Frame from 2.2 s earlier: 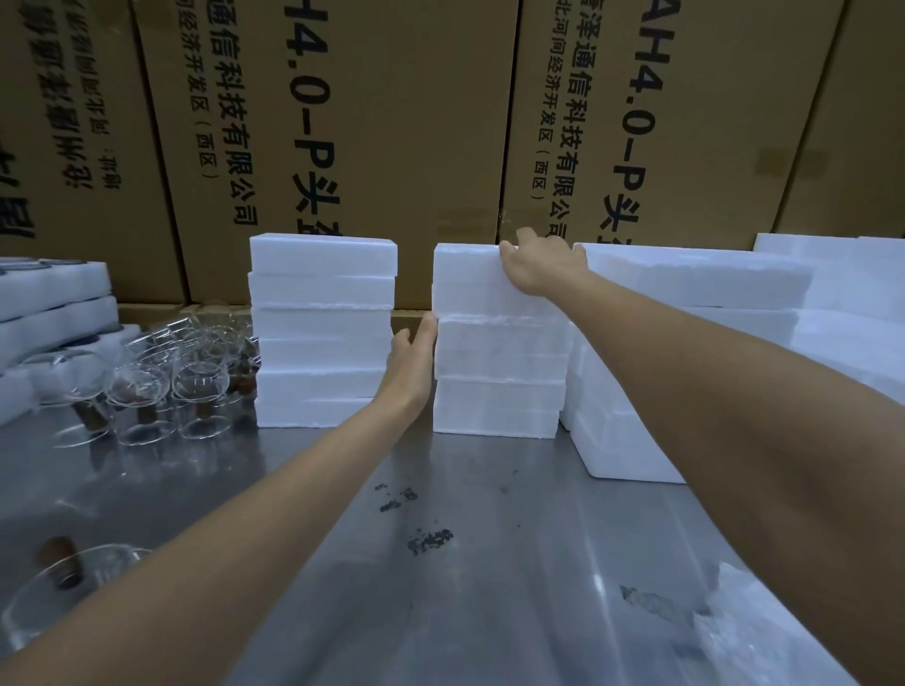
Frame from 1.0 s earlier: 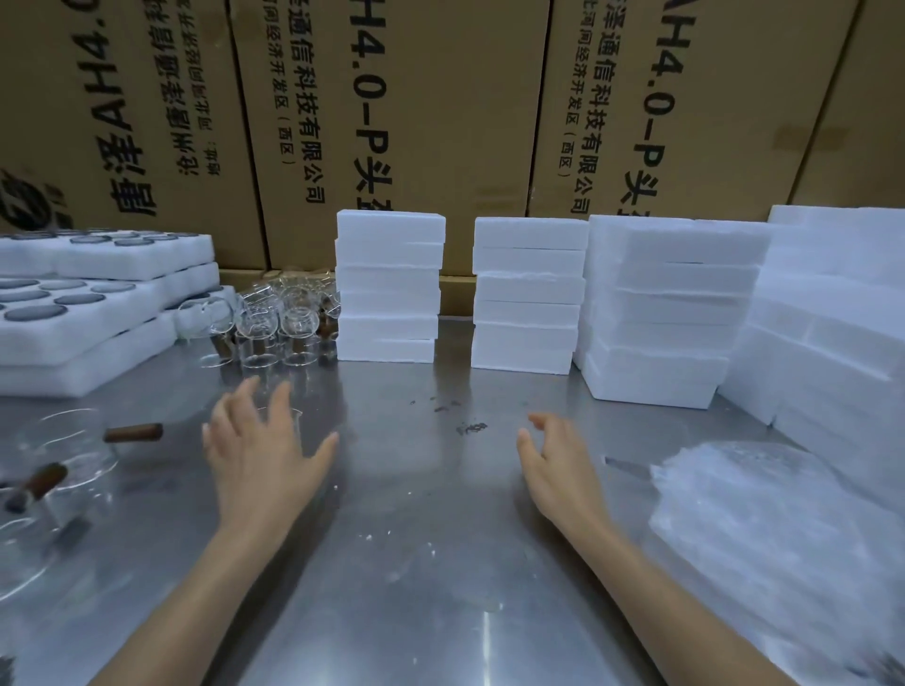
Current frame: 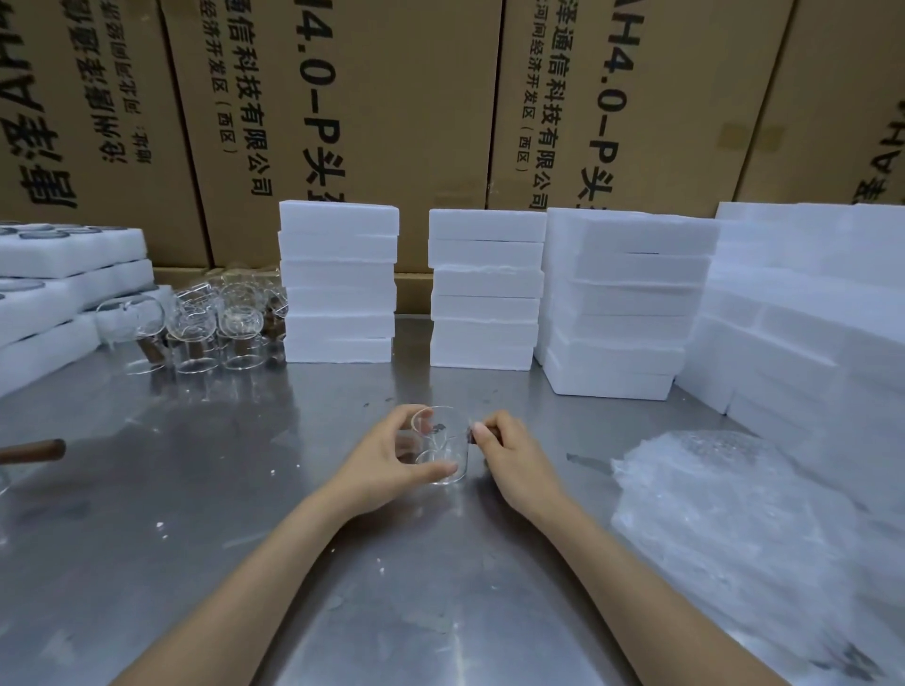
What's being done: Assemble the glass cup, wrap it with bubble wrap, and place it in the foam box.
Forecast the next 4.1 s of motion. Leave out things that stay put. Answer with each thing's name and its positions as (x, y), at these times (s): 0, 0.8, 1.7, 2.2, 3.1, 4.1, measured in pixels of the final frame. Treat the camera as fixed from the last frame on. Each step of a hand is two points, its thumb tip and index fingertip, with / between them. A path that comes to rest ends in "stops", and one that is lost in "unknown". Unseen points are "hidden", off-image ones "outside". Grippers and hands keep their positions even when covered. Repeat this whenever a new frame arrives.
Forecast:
glass cup with wooden handle: (440, 444) (449, 424) (456, 433) (458, 423) (456, 428) (442, 424)
left hand: (455, 468)/(435, 409) (479, 443)/(462, 383) (436, 405)/(454, 390) (479, 473)/(462, 392) (484, 459)/(459, 384) (496, 422)/(453, 395)
right hand: (473, 421)/(474, 442) (505, 383)/(495, 448) (513, 385)/(503, 455) (517, 388)/(502, 456) (514, 403)/(491, 452) (489, 408)/(485, 468)

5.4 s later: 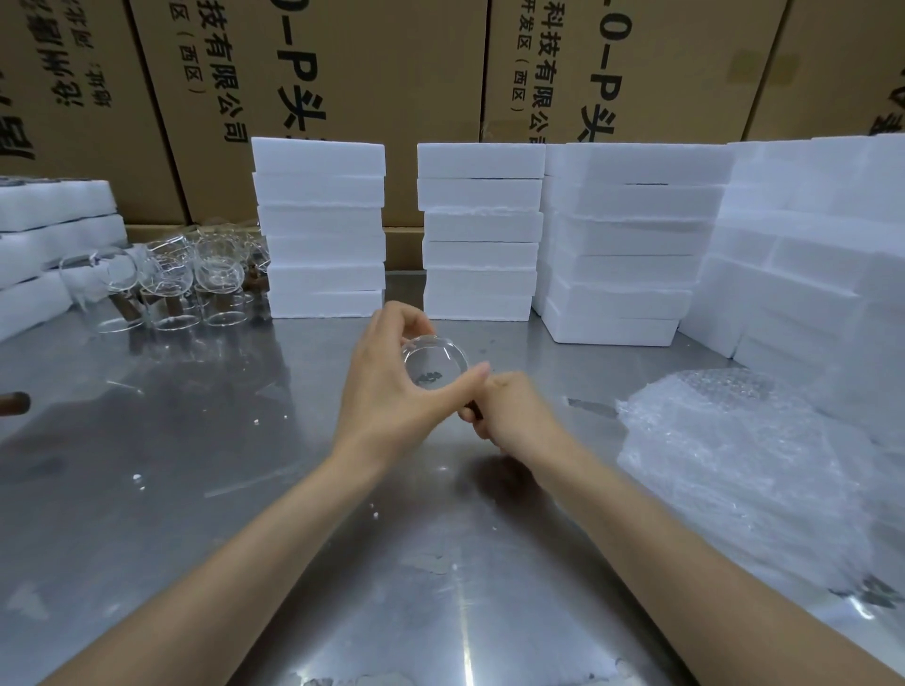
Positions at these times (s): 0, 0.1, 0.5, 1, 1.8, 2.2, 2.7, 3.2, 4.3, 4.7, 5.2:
glass cup with wooden handle: (434, 365) (429, 363) (432, 368) (422, 363) (413, 348) (439, 351) (442, 349) (449, 347) (479, 342) (449, 347) (450, 347)
left hand: (488, 369)/(435, 336) (473, 343)/(439, 336) (443, 325)/(455, 354) (432, 318)/(440, 343) (409, 318)/(414, 316) (463, 385)/(423, 295) (445, 380)/(431, 299) (463, 382)/(421, 277) (474, 385)/(429, 283) (459, 376)/(430, 312) (484, 388)/(442, 284)
right hand: (474, 382)/(471, 419) (473, 356)/(471, 416) (477, 345)/(481, 376) (463, 354)/(453, 395) (502, 319)/(480, 352) (492, 328)/(475, 339) (490, 319)/(473, 338) (449, 346)/(451, 349) (471, 336)/(465, 348) (459, 343)/(447, 347) (450, 351)/(457, 347)

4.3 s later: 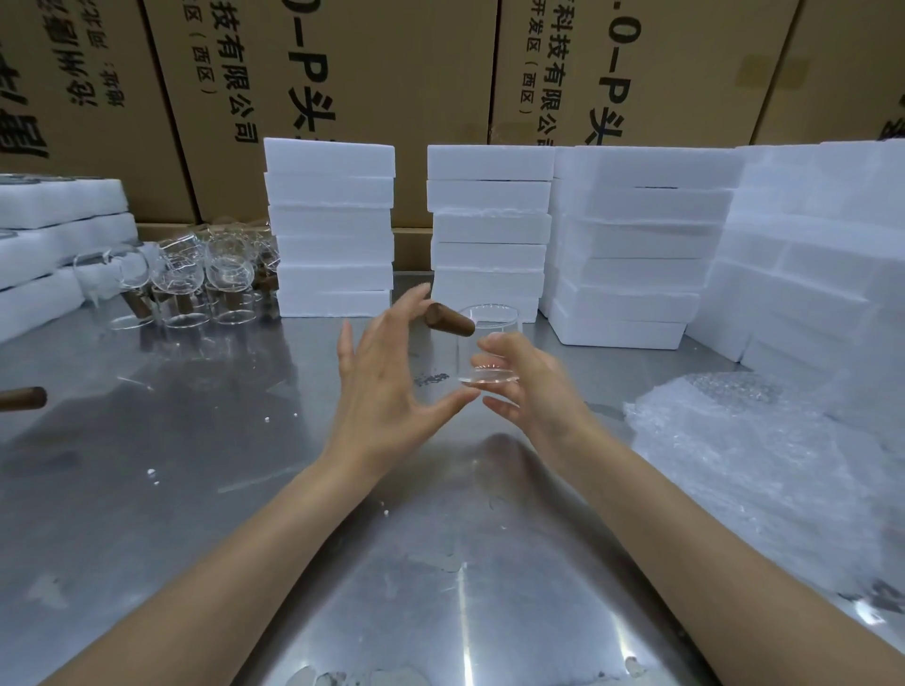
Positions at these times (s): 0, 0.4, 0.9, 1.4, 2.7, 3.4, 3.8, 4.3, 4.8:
glass cup with wooden handle: (489, 342) (460, 347) (460, 347) (450, 352) (468, 393) stops
bubble wrap bag: (754, 468) (754, 468) (754, 468) (754, 468) (754, 468) (748, 451) (459, 294) (480, 343) (492, 325)
left hand: (484, 386)/(441, 284) (469, 377)/(441, 313) (494, 388)/(454, 285) (453, 358)/(444, 336) (458, 364)/(446, 346) (462, 354)/(432, 318) (445, 420)/(436, 376) (436, 367)/(441, 293) (406, 338)/(444, 317)
right hand: (481, 336)/(474, 349) (469, 344)/(457, 347) (461, 351)/(466, 347) (464, 349)/(461, 346) (606, 361)/(619, 340) (604, 292)/(558, 259) (420, 371)/(367, 349) (536, 274)/(557, 271) (582, 293)/(566, 297)

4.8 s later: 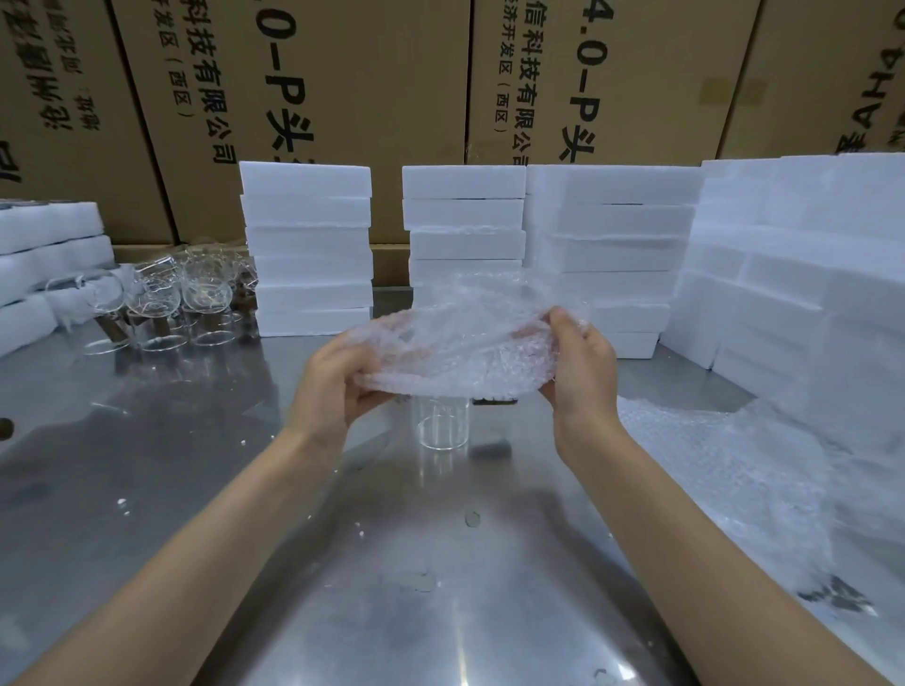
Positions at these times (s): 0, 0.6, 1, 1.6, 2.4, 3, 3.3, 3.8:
glass cup with wooden handle: (443, 416) (443, 416) (443, 416) (443, 416) (455, 393) (451, 381) (431, 387) (430, 379)
bubble wrap bag: (455, 347) (444, 419) (442, 394) (449, 357) (396, 361) (405, 377) (392, 377) (415, 383)
left hand: (380, 358)/(415, 337) (399, 345)/(437, 369) (328, 315)/(372, 331) (408, 376)/(412, 350) (408, 397)/(356, 435) (392, 416)/(409, 390) (411, 404)/(407, 426) (379, 344)/(383, 346)
right hand: (550, 310)/(535, 314) (455, 334)/(480, 345) (534, 298)/(517, 322) (450, 383)/(414, 357) (492, 347)/(493, 373) (490, 345)/(495, 369) (469, 356)/(468, 379) (474, 353)/(468, 373)

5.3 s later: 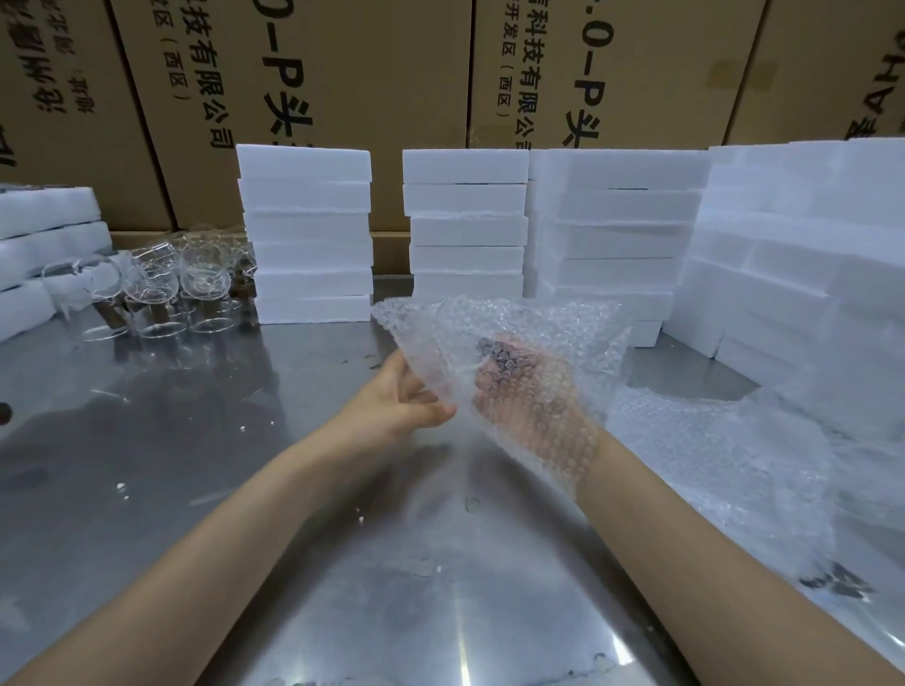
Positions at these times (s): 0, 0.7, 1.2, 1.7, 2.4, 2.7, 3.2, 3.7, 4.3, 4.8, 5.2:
glass cup with wooden handle: hidden (464, 369) (401, 367) (402, 365) (449, 420) (439, 419) (435, 425) stops
bubble wrap bag: (502, 371) (549, 386) (440, 359) (437, 318) (468, 358) (443, 357) (425, 390) (436, 404) (451, 411) (437, 416) (439, 418)
left hand: (444, 412)/(441, 349) (476, 414)/(464, 318) (422, 385)/(396, 345) (412, 376)/(414, 351) (465, 435)/(466, 375) (458, 428)/(463, 368) (453, 399)/(452, 364) (427, 384)/(424, 362) (460, 418)/(408, 436) (437, 392)/(430, 405) (425, 360)/(426, 407)

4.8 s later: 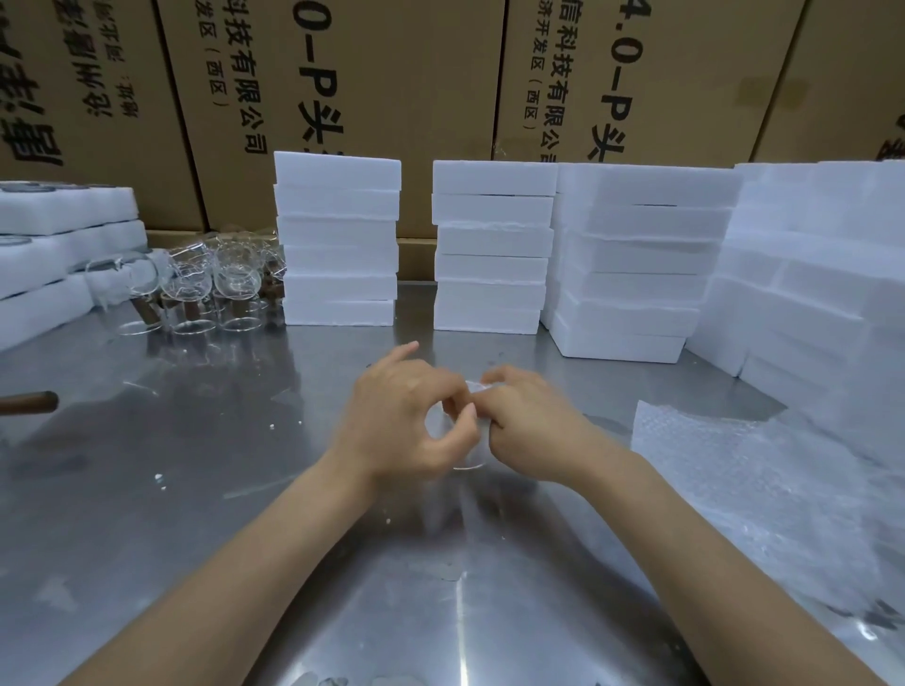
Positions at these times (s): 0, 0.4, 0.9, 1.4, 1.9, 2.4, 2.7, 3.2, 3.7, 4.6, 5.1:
glass cup with wooden handle: (458, 431) (459, 436) (469, 435) (469, 435) (469, 435) (469, 435) (469, 435) (469, 435) (469, 435) (487, 415) (432, 364)
bubble wrap bag: (460, 423) (461, 425) (477, 435) (477, 435) (477, 435) (477, 435) (477, 435) (477, 435) (477, 435) (489, 414) (436, 363)
white foam box lid: (338, 171) (338, 171) (338, 171) (338, 171) (335, 167) (333, 150) (409, 239) (466, 343) (468, 354) (345, 266) (350, 266)
white foam box base: (338, 204) (338, 204) (338, 204) (338, 204) (334, 197) (333, 196) (405, 280) (465, 390) (457, 394) stops
left hand: (467, 400)/(457, 412) (457, 368)/(454, 414) (286, 225)/(295, 235) (283, 176)/(263, 183) (292, 182)/(293, 194) (265, 182)/(282, 187) (322, 277)/(326, 250) (386, 361)/(387, 374) (383, 340)/(367, 360) (318, 312)/(331, 311) (317, 315)/(335, 310)
right hand: (490, 413)/(440, 407) (486, 413)/(431, 407) (431, 254)/(415, 234) (378, 210)/(412, 186) (379, 207)/(399, 194) (390, 222)/(405, 192) (473, 312)/(481, 277) (541, 387)/(541, 378) (568, 368)/(573, 387) (531, 373)/(534, 392) (465, 327)/(462, 345)

